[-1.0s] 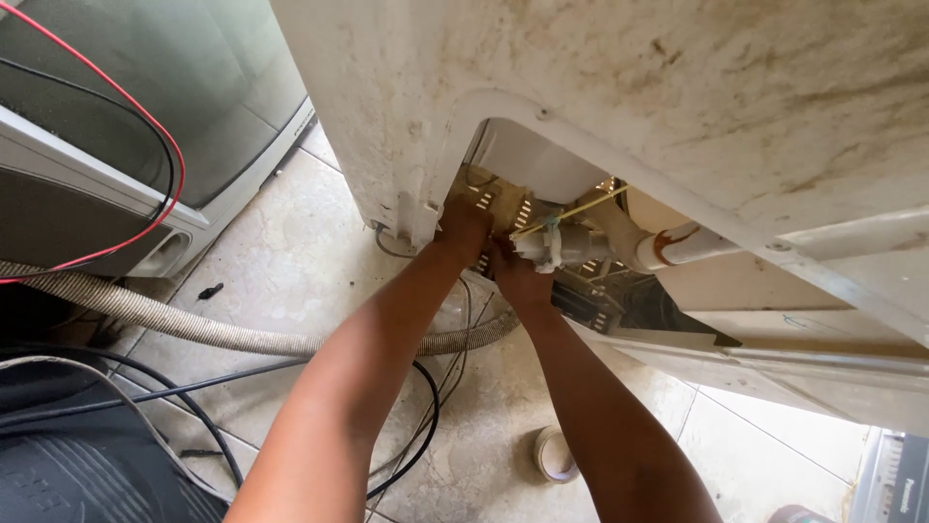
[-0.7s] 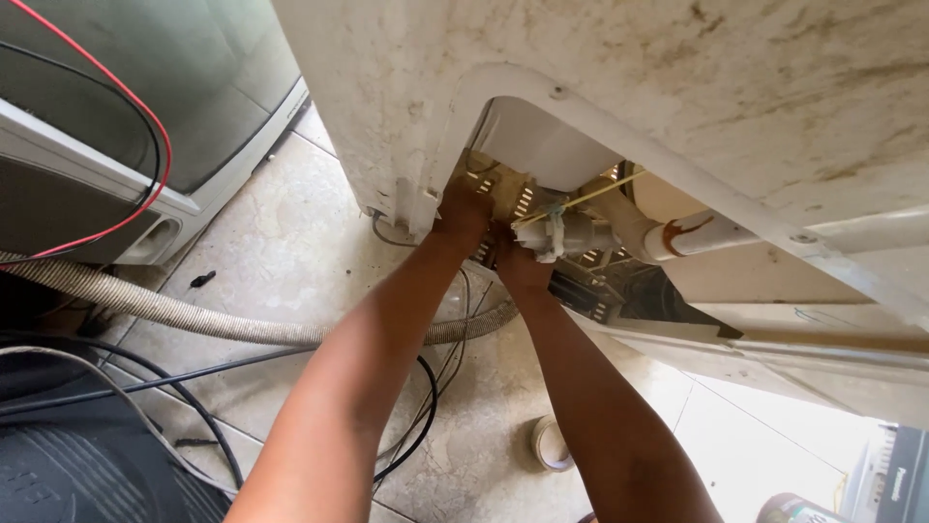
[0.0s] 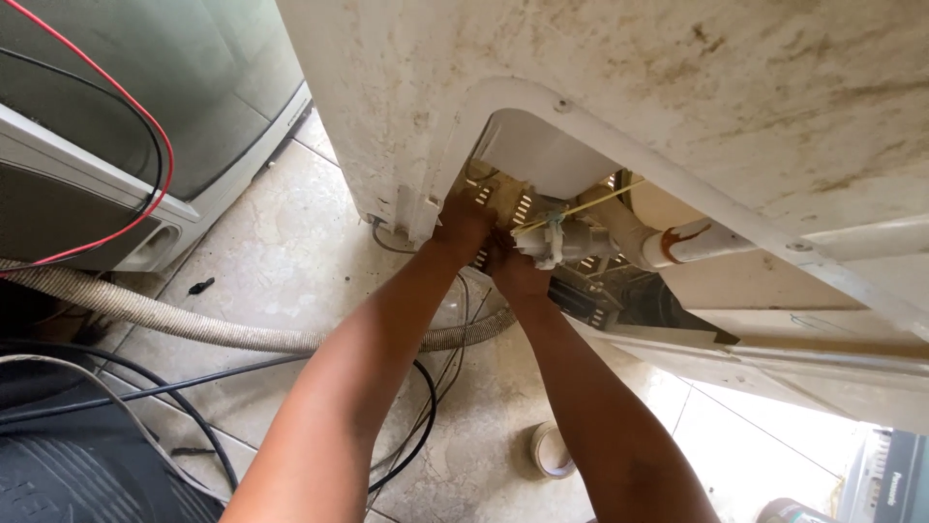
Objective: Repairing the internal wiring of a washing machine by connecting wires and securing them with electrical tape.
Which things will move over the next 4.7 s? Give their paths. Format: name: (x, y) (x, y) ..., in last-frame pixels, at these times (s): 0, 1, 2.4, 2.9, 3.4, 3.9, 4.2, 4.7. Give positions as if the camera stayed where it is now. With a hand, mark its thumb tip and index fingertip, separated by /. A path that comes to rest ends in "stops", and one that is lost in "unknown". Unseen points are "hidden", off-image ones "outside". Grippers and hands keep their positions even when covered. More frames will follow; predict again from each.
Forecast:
bundle of thin internal wires: (491, 240) (501, 229) (545, 271) (550, 267) (544, 263) (523, 253) stops
left hand: (497, 210)/(485, 198) (510, 192)/(501, 181) (529, 244)/(520, 247) (529, 239)/(515, 241) (524, 252)/(516, 246) (494, 287)/(502, 279) (427, 303)/(425, 288) (322, 329)/(312, 317)
right hand: (515, 243)/(520, 227) (501, 241)/(517, 220) (557, 285)/(572, 263) (565, 260)/(567, 252) (570, 262)/(573, 256) (569, 362)/(565, 325) (566, 340)/(574, 325) (567, 318)/(568, 301)

